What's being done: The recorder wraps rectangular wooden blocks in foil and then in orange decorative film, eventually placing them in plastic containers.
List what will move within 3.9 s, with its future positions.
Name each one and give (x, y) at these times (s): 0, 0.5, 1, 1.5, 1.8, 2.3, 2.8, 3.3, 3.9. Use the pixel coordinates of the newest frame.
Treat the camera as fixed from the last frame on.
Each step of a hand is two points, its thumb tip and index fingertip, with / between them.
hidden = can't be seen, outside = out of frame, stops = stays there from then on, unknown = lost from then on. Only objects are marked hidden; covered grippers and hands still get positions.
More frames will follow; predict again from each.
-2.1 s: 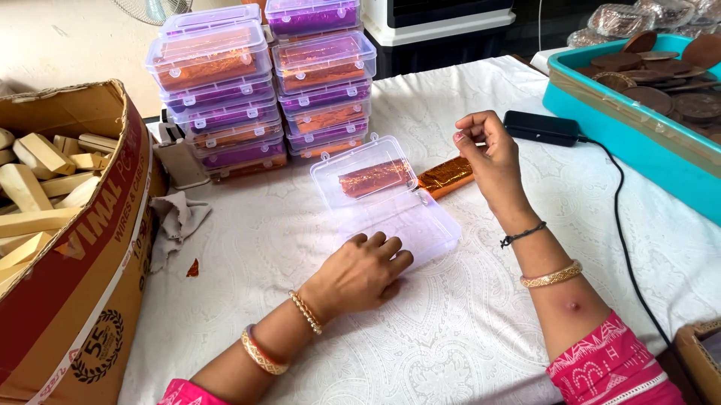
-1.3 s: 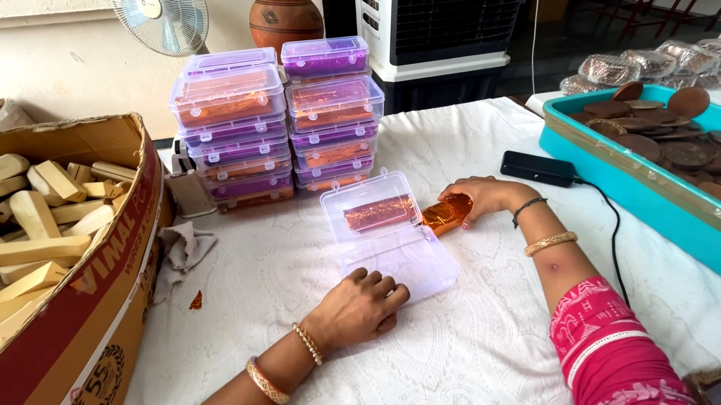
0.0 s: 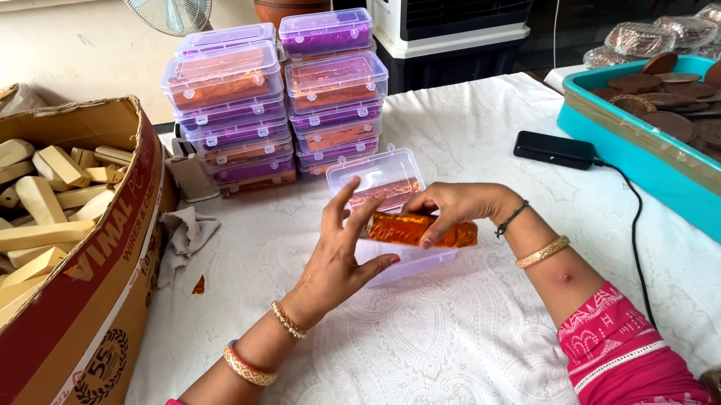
clear plastic hinged box: (394, 225) (394, 225) (394, 225) (400, 221) (460, 195) (495, 216) stops
rolled orange foil film: (419, 231) (403, 230) (351, 196) (307, 186) (329, 202) (354, 228) (340, 234) (355, 233) (353, 235)
left hand: (397, 261)/(382, 196) (382, 247)/(376, 212) (333, 209)/(318, 185) (289, 194)/(277, 178) (309, 207)/(303, 187) (334, 224)/(324, 219) (331, 225)/(310, 215) (344, 245)/(344, 213) (350, 249)/(342, 220)
right hand: (425, 249)/(404, 229) (410, 241)/(389, 229) (389, 211)/(381, 170) (434, 210)/(434, 195) (493, 192)/(488, 181) (391, 218)/(397, 211) (368, 254)/(368, 236) (368, 256)/(374, 247) (368, 264)/(377, 255)

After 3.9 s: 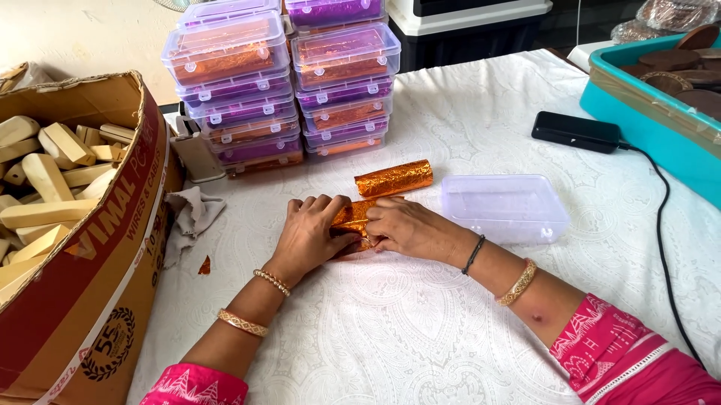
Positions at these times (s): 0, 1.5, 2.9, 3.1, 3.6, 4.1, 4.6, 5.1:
rolled orange foil film: (358, 223) (357, 215) (354, 218) (355, 223) (361, 226) (364, 228) (354, 232) (366, 235)
left hand: (355, 237)/(347, 207) (355, 231)/(350, 213) (344, 230)/(354, 202) (346, 236)/(356, 210) (347, 240)/(360, 215) (351, 230)/(359, 213) (342, 210)/(349, 204) (367, 247)/(377, 203)
right hand: (373, 252)/(383, 244) (379, 231)/(379, 223) (370, 219)/(364, 202) (374, 230)/(368, 209) (385, 239)/(367, 213) (384, 218)/(374, 208) (380, 242)/(377, 227) (406, 277)/(399, 258)

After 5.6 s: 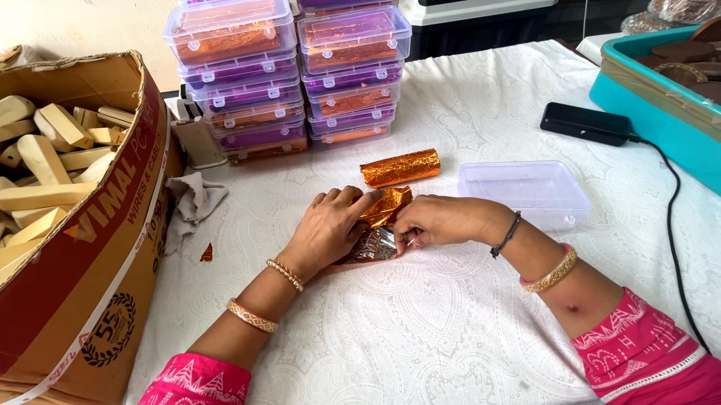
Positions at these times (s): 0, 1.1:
left hand: (366, 230)/(380, 193) (372, 269)/(365, 249)
right hand: (409, 246)/(401, 251) (390, 219)/(385, 208)

